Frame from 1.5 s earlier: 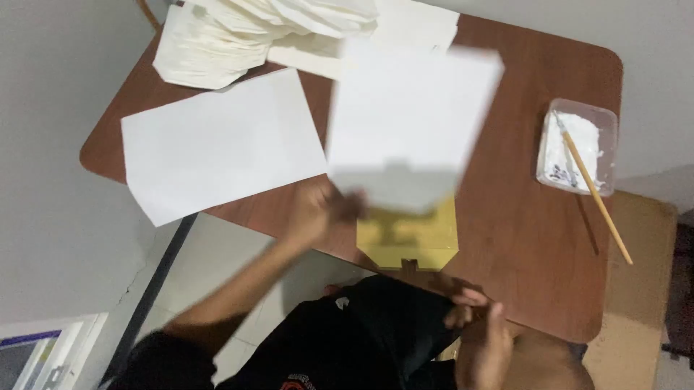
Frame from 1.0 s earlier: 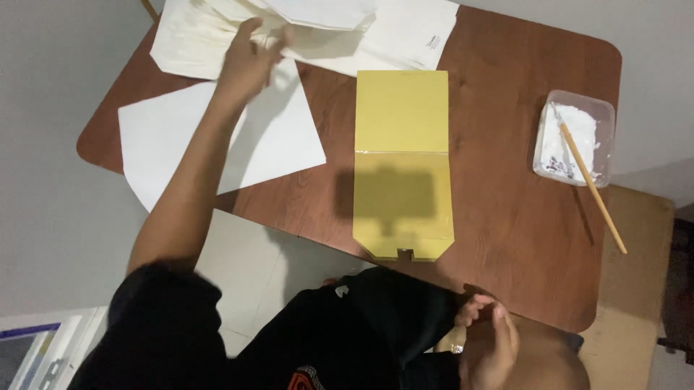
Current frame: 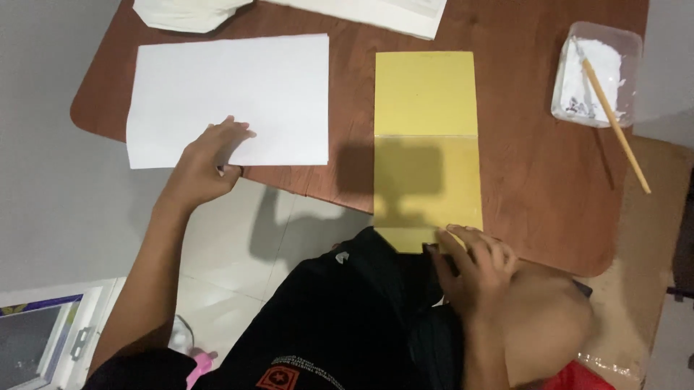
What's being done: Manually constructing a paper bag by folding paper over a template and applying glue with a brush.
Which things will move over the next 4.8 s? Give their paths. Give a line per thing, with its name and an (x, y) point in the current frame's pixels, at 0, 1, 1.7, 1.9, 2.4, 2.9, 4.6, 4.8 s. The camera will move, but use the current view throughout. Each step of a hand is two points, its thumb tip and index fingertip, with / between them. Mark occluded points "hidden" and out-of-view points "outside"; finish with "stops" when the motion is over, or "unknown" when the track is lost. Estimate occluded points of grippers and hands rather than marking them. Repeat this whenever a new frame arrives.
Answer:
yellow cardboard template: (427, 146) (516, 131) (500, 136) (495, 140) (606, 169) (608, 194) (554, 182) (565, 190)
white paper sheet: (230, 102) (242, 105) (245, 100) (246, 93) (385, 118) (424, 127) (321, 49) (218, 48)
left hand: (224, 169)/(252, 136) (268, 149)/(251, 142) (278, 152)/(288, 150) (247, 105)/(244, 115) (403, 191)/(411, 194) (446, 196)/(446, 192) (254, 63)/(255, 95) (169, 68)/(160, 88)
right hand: (433, 239)/(439, 233) (532, 258)/(530, 254) (523, 255)/(523, 252) (500, 241)/(523, 243) (567, 284)/(533, 316) (556, 290)/(536, 315) (537, 323)/(539, 308) (549, 326)/(561, 316)

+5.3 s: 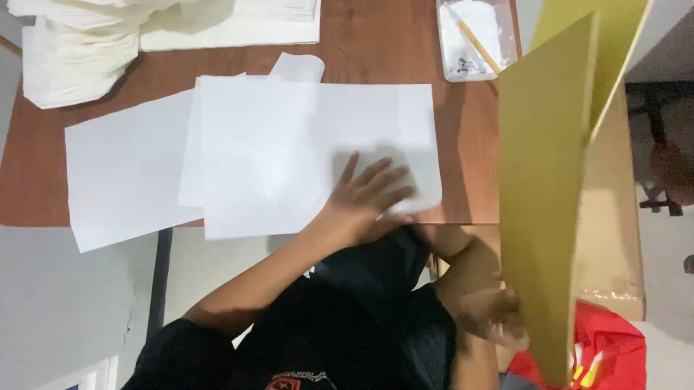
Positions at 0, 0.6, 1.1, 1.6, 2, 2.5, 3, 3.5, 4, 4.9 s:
yellow cardboard template: (551, 163) (503, 114) (389, 64) (414, 62) (445, 79) (439, 76) (360, 90) (372, 93) (363, 87) (364, 91)
white paper sheet: (320, 158) (330, 158) (330, 158) (330, 158) (330, 158) (343, 164) (332, 156) (330, 162) stops
curled white paper sheet: (295, 68) (254, 125) (218, 140) (178, 142) (149, 148) (140, 151) stops
white paper sheet: (128, 173) (128, 173) (77, 178) (48, 185) (57, 190) stops
left hand: (407, 222)/(406, 192) (210, 169)/(213, 144) (181, 180)/(172, 158) (106, 185)/(106, 150) (110, 179)/(85, 159) (291, 186)/(287, 141) (272, 182)/(266, 140) (271, 189)/(266, 142) (272, 194)/(265, 142) (268, 194)/(260, 138)
right hand: (526, 238)/(523, 240) (444, 160)/(450, 162) (416, 135)/(430, 140) (434, 159)/(462, 163) (446, 157)/(471, 161) (445, 163)/(447, 167) (379, 172)/(365, 157) (390, 181)/(383, 162) (376, 186)/(380, 151) (374, 194)/(394, 168)

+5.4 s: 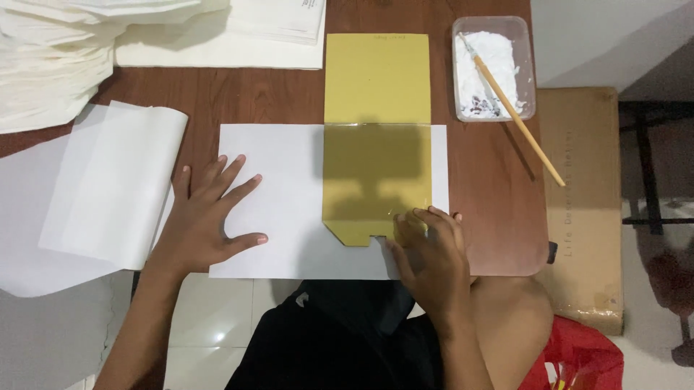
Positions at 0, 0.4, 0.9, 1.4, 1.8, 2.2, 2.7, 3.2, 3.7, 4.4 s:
yellow cardboard template: (377, 134) (378, 136) (383, 87) stops
white paper sheet: (327, 202) (327, 201) (327, 201) (327, 198) (323, 200) (373, 183) (382, 195) (382, 205) stops
left hand: (265, 239)/(259, 179) (266, 239)/(259, 181) (267, 238)/(257, 182) (230, 260)/(252, 298) (237, 258)/(241, 291) (395, 276)/(385, 277) (414, 278)/(398, 271) (362, 195)/(368, 159) (356, 207)/(375, 163) (354, 209)/(378, 164)
right hand: (391, 242)/(399, 223) (393, 240)/(400, 224) (395, 239)/(399, 225) (395, 237)/(399, 223) (394, 239)/(399, 223) (404, 242)/(408, 225) (436, 226)/(435, 203) (431, 230)/(431, 203) (449, 206)/(442, 181) (449, 189)/(448, 171)

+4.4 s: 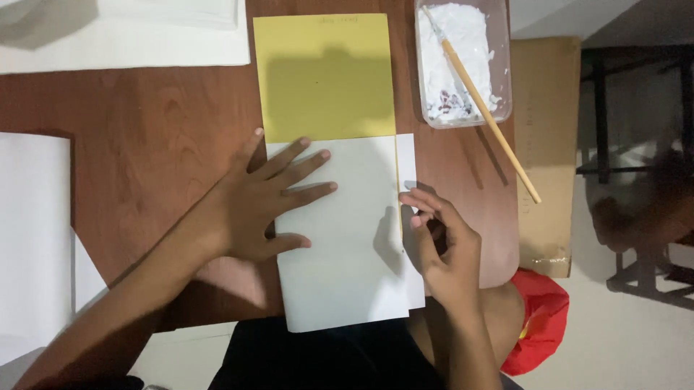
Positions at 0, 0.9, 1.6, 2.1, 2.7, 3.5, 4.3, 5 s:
white paper sheet: (342, 232) (339, 233) (343, 237) (336, 243) stops
left hand: (309, 241)/(332, 185) (316, 241)/(334, 187) (321, 248)/(341, 185) (325, 234)/(341, 180) (329, 236)/(345, 181) (363, 227)/(358, 192) (360, 224)/(378, 176) (367, 228)/(381, 169)
right hand: (415, 216)/(413, 192) (417, 209)/(413, 182) (425, 199)/(406, 177) (431, 205)/(412, 183) (414, 207)/(398, 191) (428, 233)/(423, 220) (422, 310)/(415, 311) (404, 266)/(404, 265)

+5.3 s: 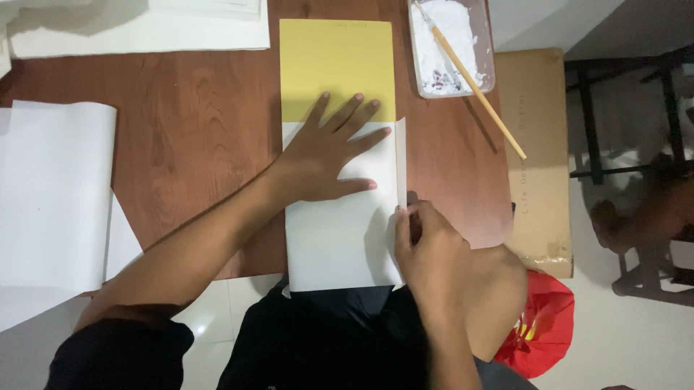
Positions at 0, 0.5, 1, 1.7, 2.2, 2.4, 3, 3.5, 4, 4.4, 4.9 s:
white paper sheet: (342, 206) (339, 206) (341, 204) (339, 195) (338, 195) (336, 197) (345, 195) (352, 193) (361, 191) (360, 192) (365, 195)
left hand: (375, 186)/(386, 134) (377, 186)/(391, 124) (378, 184)/(391, 135) (374, 174)/(386, 125) (372, 174)/(384, 127) (372, 170)/(379, 119) (378, 137)/(374, 79) (372, 149)/(374, 79) (369, 152)/(375, 78) (368, 157)/(374, 77) (361, 158)/(354, 119)
right hand: (403, 212)/(408, 213) (395, 235)/(393, 232) (429, 257)/(418, 246) (370, 286)/(387, 222) (375, 306)/(387, 260) (378, 271)/(405, 239) (404, 188)/(411, 195) (425, 186)/(428, 208) (439, 185)/(437, 205) (443, 185)/(438, 199) (432, 198)/(436, 188)

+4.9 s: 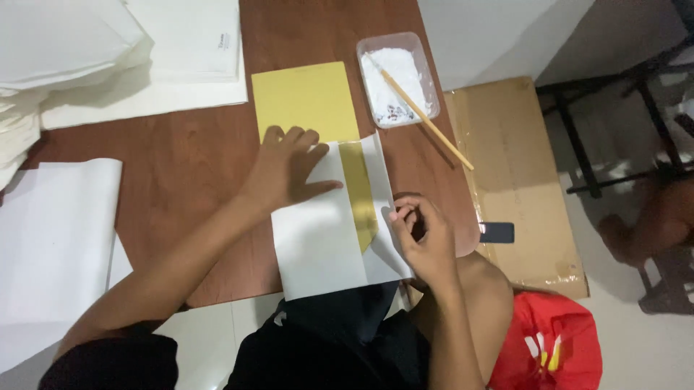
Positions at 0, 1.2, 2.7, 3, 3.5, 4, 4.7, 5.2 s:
white paper sheet: (336, 219) (320, 213) (325, 208) (325, 208) (324, 208) (319, 209) (310, 202) (312, 204)
left hand: (333, 188)/(323, 154) (310, 221)/(311, 157) (308, 227)/(314, 155) (307, 227)/(314, 156) (307, 215)/(315, 158) (292, 190)/(310, 156) stops
right hand: (393, 215)/(397, 206) (352, 239)/(353, 192) (346, 242)/(350, 196) (344, 241)/(349, 198) (348, 237)/(350, 203) (354, 226)/(348, 203) (264, 281)/(250, 231) (275, 332)/(263, 285)

